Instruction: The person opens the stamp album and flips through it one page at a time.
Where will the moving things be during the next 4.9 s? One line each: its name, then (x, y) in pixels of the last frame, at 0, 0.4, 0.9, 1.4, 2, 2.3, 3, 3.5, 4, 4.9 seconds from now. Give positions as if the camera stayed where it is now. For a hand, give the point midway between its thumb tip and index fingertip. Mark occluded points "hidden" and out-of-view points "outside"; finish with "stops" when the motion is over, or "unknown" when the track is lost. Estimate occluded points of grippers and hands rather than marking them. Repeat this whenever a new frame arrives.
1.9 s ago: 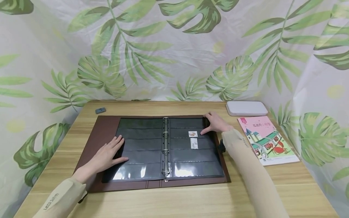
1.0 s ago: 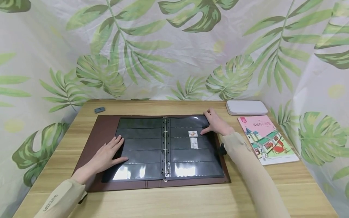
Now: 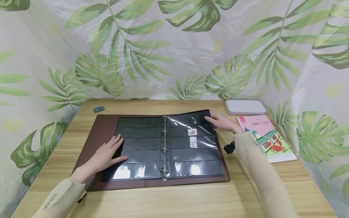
black album page with two white stamps: (194, 143) (193, 139) (180, 136) (158, 129) (145, 135) (142, 136) (141, 139) (140, 140) (140, 143) (140, 145)
right hand: (202, 120) (199, 114) (180, 117) (154, 124) (141, 135) (141, 137) (179, 129) (191, 131) stops

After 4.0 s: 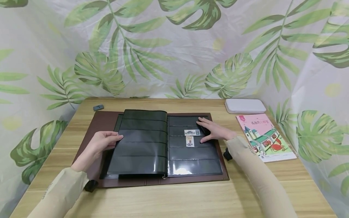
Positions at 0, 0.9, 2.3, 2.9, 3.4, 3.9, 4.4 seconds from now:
left hand: (117, 135) (116, 140) (109, 141) (116, 142) (118, 144) stops
right hand: (192, 131) (193, 132) (193, 132) (193, 129) (196, 124) stops

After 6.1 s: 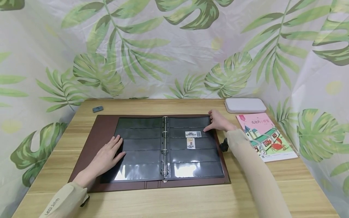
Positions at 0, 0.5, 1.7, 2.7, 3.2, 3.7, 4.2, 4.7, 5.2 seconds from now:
black album page with wide and orange stamps: (195, 147) (195, 146) (194, 145) (182, 138) (159, 131) (147, 135) (143, 137) (141, 137) (140, 139)
left hand: (118, 146) (118, 146) (118, 146) (118, 146) (117, 143) (118, 127) (121, 128) (118, 131) (117, 135)
right hand: (199, 121) (201, 118) (203, 118) (181, 116) (155, 129) (143, 136) (146, 138) (182, 125) (194, 128)

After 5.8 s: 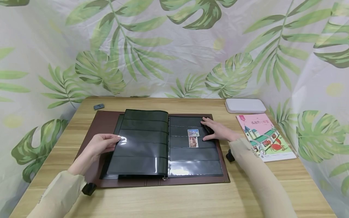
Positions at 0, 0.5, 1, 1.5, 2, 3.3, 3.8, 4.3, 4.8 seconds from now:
left hand: (118, 139) (116, 141) (109, 143) (106, 144) (108, 142) (108, 144) (109, 144) (118, 143) (120, 144)
right hand: (195, 130) (196, 130) (196, 130) (196, 130) (196, 129) (197, 123) stops

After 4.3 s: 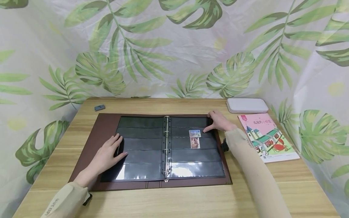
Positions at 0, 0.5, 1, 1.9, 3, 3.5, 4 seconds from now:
black album page with blue and red stamps: (196, 147) (196, 147) (196, 146) (196, 143) (173, 140) (163, 129) (151, 132)
left hand: (119, 145) (121, 146) (122, 147) (122, 149) (122, 148) (122, 138) (128, 116)
right hand: (199, 124) (200, 125) (199, 120) (202, 115) (169, 124) (159, 128) (149, 132)

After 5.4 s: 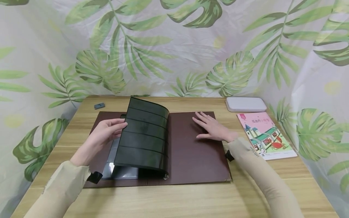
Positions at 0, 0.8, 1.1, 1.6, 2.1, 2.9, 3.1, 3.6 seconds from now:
black album page with blue and red stamps: (143, 134) (141, 138) (141, 140) (141, 143) (140, 144) stops
left hand: (121, 121) (117, 127) (117, 130) (117, 134) unknown
right hand: (188, 127) (194, 132) stops

